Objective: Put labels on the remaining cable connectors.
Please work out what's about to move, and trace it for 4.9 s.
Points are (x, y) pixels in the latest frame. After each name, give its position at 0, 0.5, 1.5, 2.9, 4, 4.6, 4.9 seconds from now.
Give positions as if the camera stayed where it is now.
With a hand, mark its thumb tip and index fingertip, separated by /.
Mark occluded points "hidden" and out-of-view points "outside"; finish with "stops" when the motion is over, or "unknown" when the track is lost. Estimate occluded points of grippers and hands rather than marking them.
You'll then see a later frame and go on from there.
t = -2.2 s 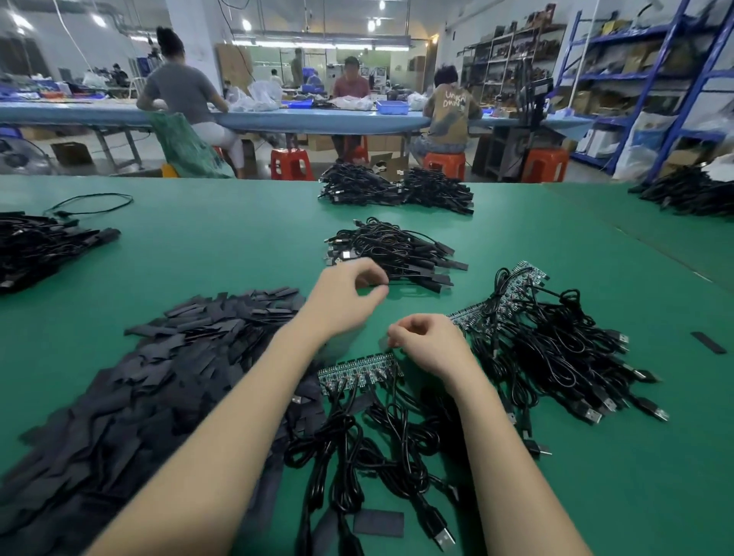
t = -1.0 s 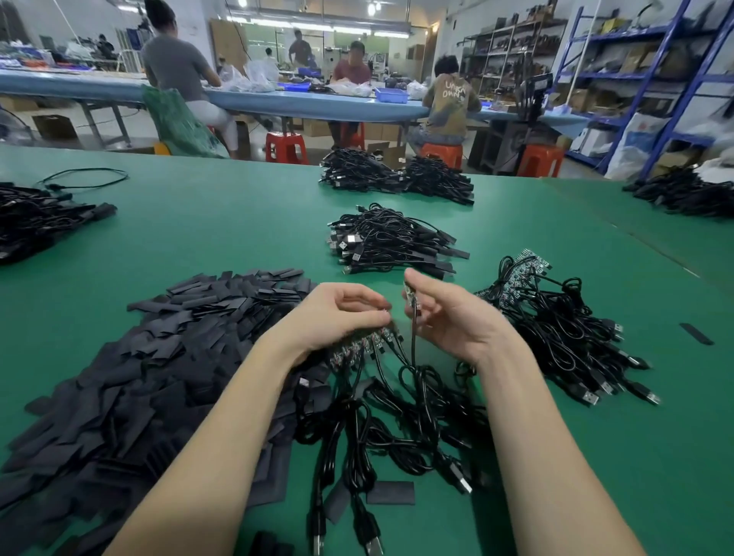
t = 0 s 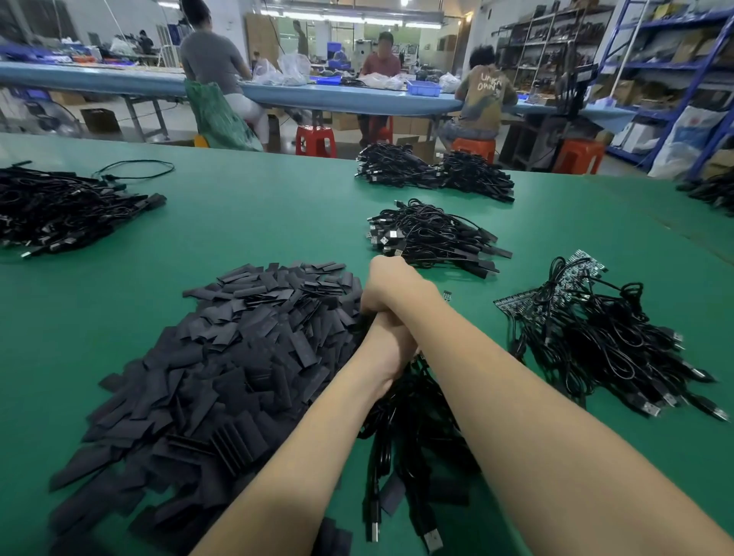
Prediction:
black USB cable with small circuit board: (430, 395) (438, 384) (438, 383) (431, 386) (422, 378) (424, 367) (425, 365)
left hand: (413, 323)/(421, 318) (432, 317)/(435, 309) (435, 315)/(443, 307) (436, 310)/(440, 308) (435, 310)/(423, 300) (447, 299)/(451, 294) (453, 296)/(444, 290)
right hand: (365, 304)/(373, 288) (435, 264)/(445, 268) (456, 284)/(453, 278) (472, 282)/(463, 279) (454, 299)/(448, 287) (462, 279)/(454, 281) (460, 279)/(451, 279)

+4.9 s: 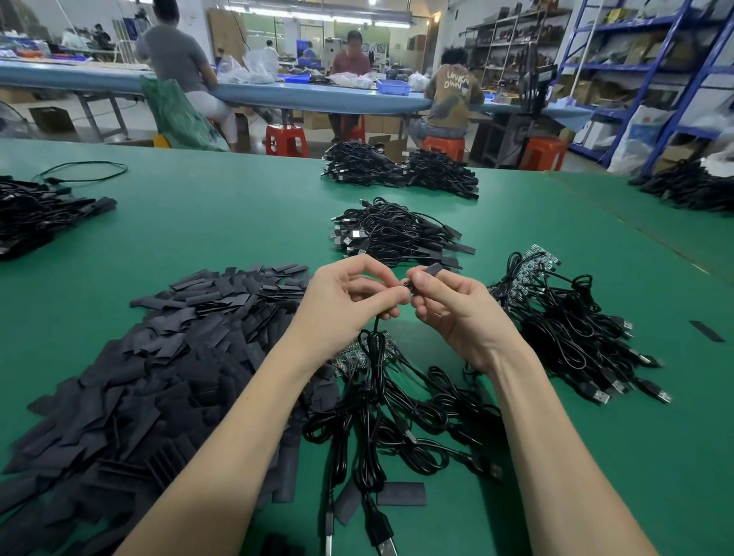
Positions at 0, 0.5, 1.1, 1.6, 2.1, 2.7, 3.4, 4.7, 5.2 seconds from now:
black USB cable with small circuit board: (377, 367) (384, 367) (379, 352) (414, 286) (387, 209) (394, 218) hidden hidden hidden
black USB cable with small circuit board: hidden hidden hidden hidden hidden hidden (417, 397) (424, 384) (420, 380)
flat black label sleeve: (425, 275) (414, 267) (395, 256) hidden hidden hidden hidden hidden hidden
left hand: (406, 295)/(397, 290) (405, 293)/(395, 287) (389, 279)/(380, 278) (360, 303)/(359, 313) (370, 319)/(365, 325) (370, 320)/(366, 327) (388, 313)/(387, 320) (406, 312)/(399, 304) unknown
right hand: (412, 278)/(404, 278) (408, 263)/(413, 237) (383, 296)/(379, 276) (402, 266)/(396, 273) (398, 197)/(398, 204) (380, 266)/(374, 270) (387, 325)/(386, 319) (414, 269)/(416, 272) (318, 298)/(289, 290)

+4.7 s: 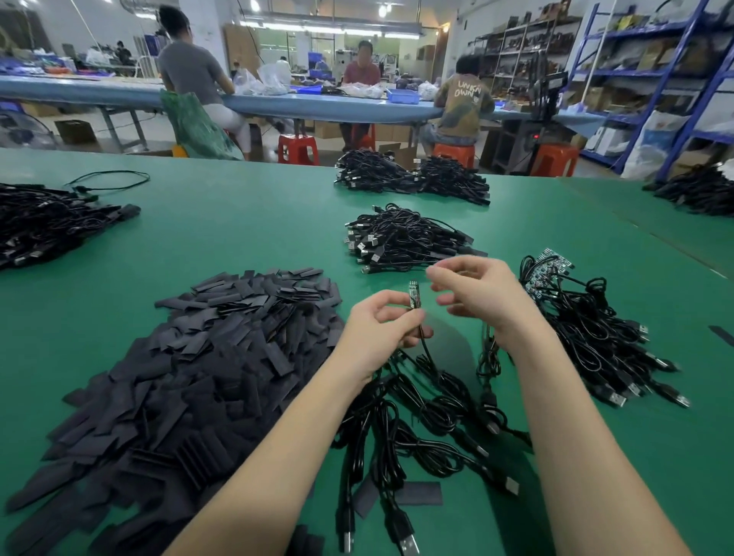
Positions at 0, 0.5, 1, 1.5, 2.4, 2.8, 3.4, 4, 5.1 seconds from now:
black USB cable with small circuit board: (438, 384) (434, 381) (429, 377) (430, 374) (430, 374) (424, 370) (402, 357) (405, 358) (413, 360)
flat black label sleeve: hidden hidden hidden (445, 277) (448, 292) (447, 289) (445, 276) (442, 281) (432, 277)
right hand: (429, 271)/(430, 275) (333, 300)/(306, 292) (367, 264)/(372, 264) (445, 274)/(442, 265) (443, 293)/(436, 285) (446, 288)/(436, 277) (440, 281)/(435, 267) (437, 282)/(433, 270) (427, 273)/(418, 274)

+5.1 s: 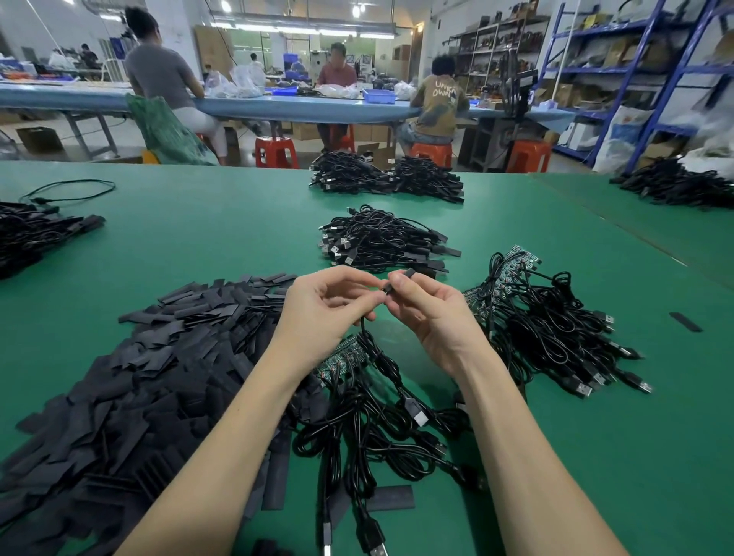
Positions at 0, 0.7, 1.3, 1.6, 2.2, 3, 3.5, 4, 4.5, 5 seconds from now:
circuit board strip with attached black USB cables: (351, 429) (351, 429) (351, 429) (351, 429) (351, 429) (351, 429) (351, 429) (358, 408) (360, 397) (352, 404)
black USB cable with small circuit board: (384, 365) (386, 364) (387, 363) (386, 363) (410, 328) (386, 184) (394, 226) hidden hidden hidden
flat black label sleeve: (400, 281) (395, 285) (388, 286) (387, 287) (424, 262) (423, 197) hidden hidden hidden hidden
left hand: (385, 298)/(384, 289) (385, 306)/(378, 297) (382, 301)/(375, 295) (381, 301)/(373, 296) (418, 324)/(398, 309) (372, 192)/(381, 186) (371, 233)/(370, 226) (358, 287)/(358, 292) (380, 316)/(380, 312) (378, 321)/(377, 317)
right hand: (394, 277)/(386, 278) (387, 286)/(381, 288) (389, 279)/(388, 260) (390, 280)/(391, 265) (427, 256)/(434, 244) (382, 311)/(380, 318) (383, 311)/(380, 320) (365, 321)/(367, 314) (376, 306)/(373, 307) (385, 292)/(382, 296)

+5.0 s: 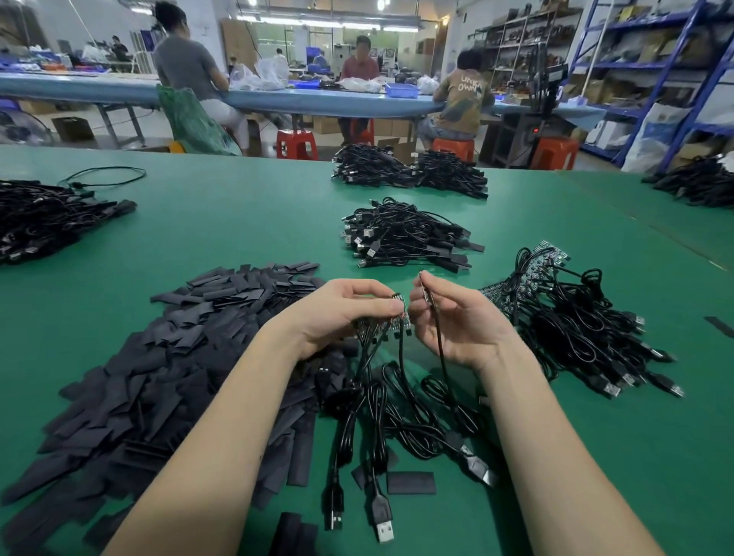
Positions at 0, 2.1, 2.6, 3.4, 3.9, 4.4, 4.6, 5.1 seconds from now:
circuit board strip with attached black USB cables: (376, 387) hidden (380, 404) stops
black USB cable with small circuit board: (450, 395) hidden (432, 388) (410, 368) (400, 367) stops
flat black label sleeve: hidden (334, 312) (408, 265) (432, 256) (434, 246) (426, 269) (425, 266) (430, 273)
right hand: (412, 278)/(408, 284) (333, 305)/(331, 298) (414, 242)/(408, 248) (424, 262)/(421, 256) (429, 249)/(423, 243) (425, 273)/(411, 262) (423, 272)/(414, 260) (420, 277)/(417, 269)

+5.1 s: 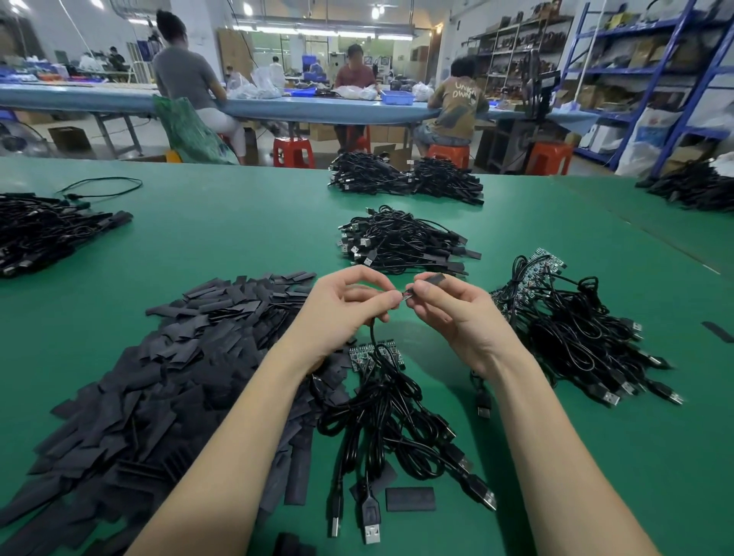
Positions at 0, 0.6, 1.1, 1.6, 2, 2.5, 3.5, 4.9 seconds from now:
black USB cable with small circuit board: (393, 376) (398, 379) (398, 378) (401, 380) (399, 380) (421, 354) (407, 276) (399, 269)
flat black label sleeve: (427, 284) (426, 289) (420, 293) (417, 290) (412, 292) (460, 277) stops
left hand: (400, 299)/(393, 294) (405, 308)/(407, 301) (401, 307)/(402, 298) (408, 306)/(407, 298) (406, 307)/(403, 299) (430, 339)/(421, 327) (385, 269)/(394, 264) (396, 298)/(394, 303)
right hand: (417, 289)/(414, 281) (417, 290)/(411, 290) (405, 295)/(398, 296) (422, 277)/(419, 269) (416, 282)/(415, 275) (466, 268)/(469, 268) (449, 293)/(448, 284) (388, 339)/(398, 324)

